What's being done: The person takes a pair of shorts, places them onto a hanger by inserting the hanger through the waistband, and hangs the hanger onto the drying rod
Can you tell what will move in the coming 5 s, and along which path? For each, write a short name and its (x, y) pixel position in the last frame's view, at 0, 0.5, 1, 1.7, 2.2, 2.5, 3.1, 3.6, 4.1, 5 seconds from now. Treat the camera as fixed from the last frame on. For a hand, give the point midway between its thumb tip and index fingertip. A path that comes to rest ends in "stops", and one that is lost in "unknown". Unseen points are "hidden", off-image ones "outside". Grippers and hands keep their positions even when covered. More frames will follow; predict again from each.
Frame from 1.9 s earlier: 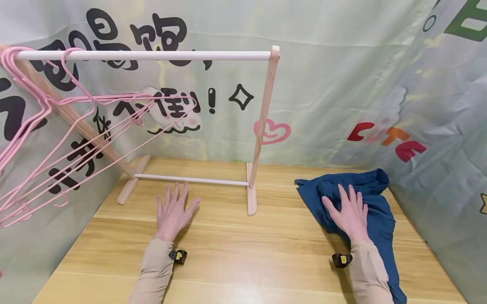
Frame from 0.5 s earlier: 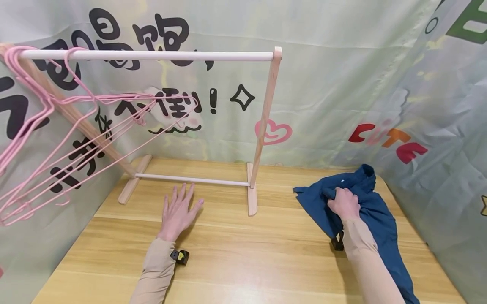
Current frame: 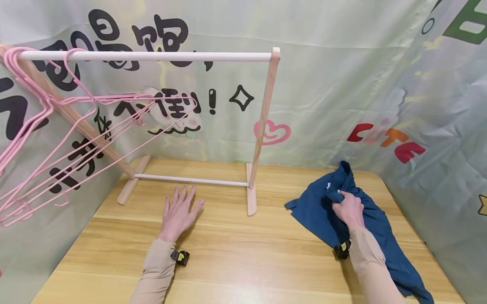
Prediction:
blue shorts with white drawstring: (341, 225) (331, 229) (324, 234) (317, 231) (309, 232) (304, 239) (304, 242) (304, 248) (302, 239) (265, 188)
left hand: (201, 194) (214, 197) (287, 223) (287, 225) (273, 237) (268, 238) (280, 196) (278, 210) (264, 196) (232, 135)
right hand: (342, 202) (334, 207) (324, 211) (326, 199) (334, 196) (331, 197) (330, 208) (343, 197) (343, 182) (332, 151)

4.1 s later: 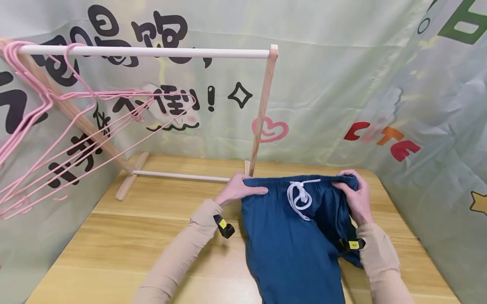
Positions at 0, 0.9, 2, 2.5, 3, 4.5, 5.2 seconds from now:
blue shorts with white drawstring: (298, 235) (262, 184) (249, 198) (248, 203) (254, 171) (248, 208) (246, 207)
left hand: (261, 192) (230, 132) (215, 180) (206, 187) (205, 145) (208, 190) (214, 183)
right hand: (339, 179) (329, 148) (306, 192) (306, 197) (328, 144) (312, 195) (307, 193)

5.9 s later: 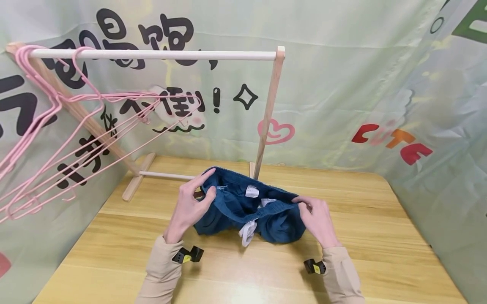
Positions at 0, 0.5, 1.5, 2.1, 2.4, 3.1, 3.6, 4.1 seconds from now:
blue shorts with white drawstring: (250, 209) (252, 215) (248, 216) (255, 215) (256, 222) (250, 226) stops
left hand: (219, 180) (211, 185) (203, 180) (211, 191) (216, 200) (83, 126) (85, 117) (85, 112)
right hand: (302, 203) (314, 203) (298, 218) (313, 203) (313, 208) (303, 209) stops

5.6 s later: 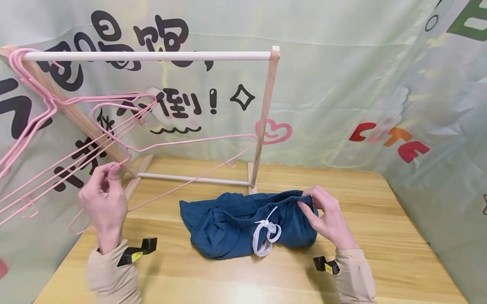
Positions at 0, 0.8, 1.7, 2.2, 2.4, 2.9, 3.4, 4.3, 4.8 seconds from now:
pink clothes hanger: (146, 172) (184, 181) (193, 183) (197, 184) (197, 185) (203, 186) (222, 190) (252, 200) (265, 204)
left hand: (122, 165) (166, 168) (176, 170) (181, 172) (182, 172) (188, 175) (207, 181) (240, 193) (249, 199)
right hand: (304, 203) (307, 203) (306, 203) (307, 200) (307, 199) (305, 195) (303, 195) (302, 193) (297, 194)

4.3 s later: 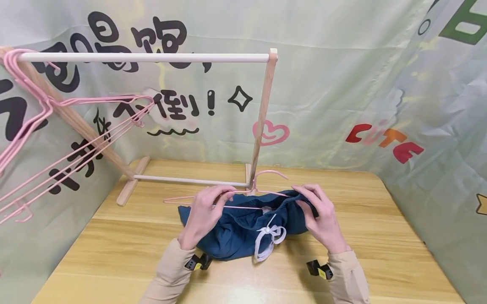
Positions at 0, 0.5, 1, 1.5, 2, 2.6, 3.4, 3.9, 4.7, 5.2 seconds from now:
blue shorts with white drawstring: (248, 225) (254, 226) (257, 228) (260, 229) (263, 228) (266, 228) (264, 229) (264, 226) (265, 222) (260, 218)
pink clothes hanger: (250, 201) (264, 205) (270, 209) (272, 212) (288, 210) (295, 208) (302, 209) (306, 208) stops
left hand: (238, 194) (248, 200) (252, 201) (254, 205) (265, 225) (261, 225) (232, 228) (225, 211) (220, 203) (212, 196)
right hand: (300, 193) (296, 195) (288, 199) (282, 205) (298, 197) (311, 193) (320, 192) (325, 190) (333, 189) (331, 190)

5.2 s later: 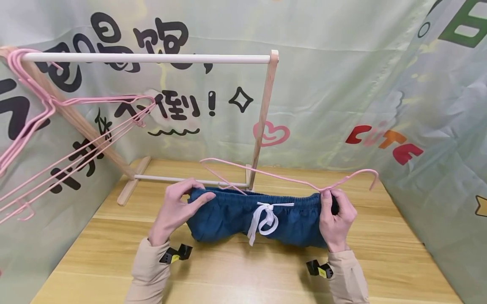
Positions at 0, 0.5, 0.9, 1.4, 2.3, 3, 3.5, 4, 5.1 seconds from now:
blue shorts with white drawstring: (260, 218) (256, 222) (256, 223) (260, 227) (258, 230) (256, 233) (243, 219) (235, 213) (236, 213)
pink clothes hanger: (307, 209) (301, 214) (300, 215) (293, 218) (280, 219) (271, 223) (247, 205) (234, 198) (217, 190)
left hand: (212, 196) (179, 197) (189, 200) (203, 201) (234, 202) (248, 217) (224, 197) (209, 184) (192, 177)
right hand: (330, 191) (322, 195) (320, 197) (308, 202) (289, 207) (280, 208) (300, 194) (313, 195) (330, 196)

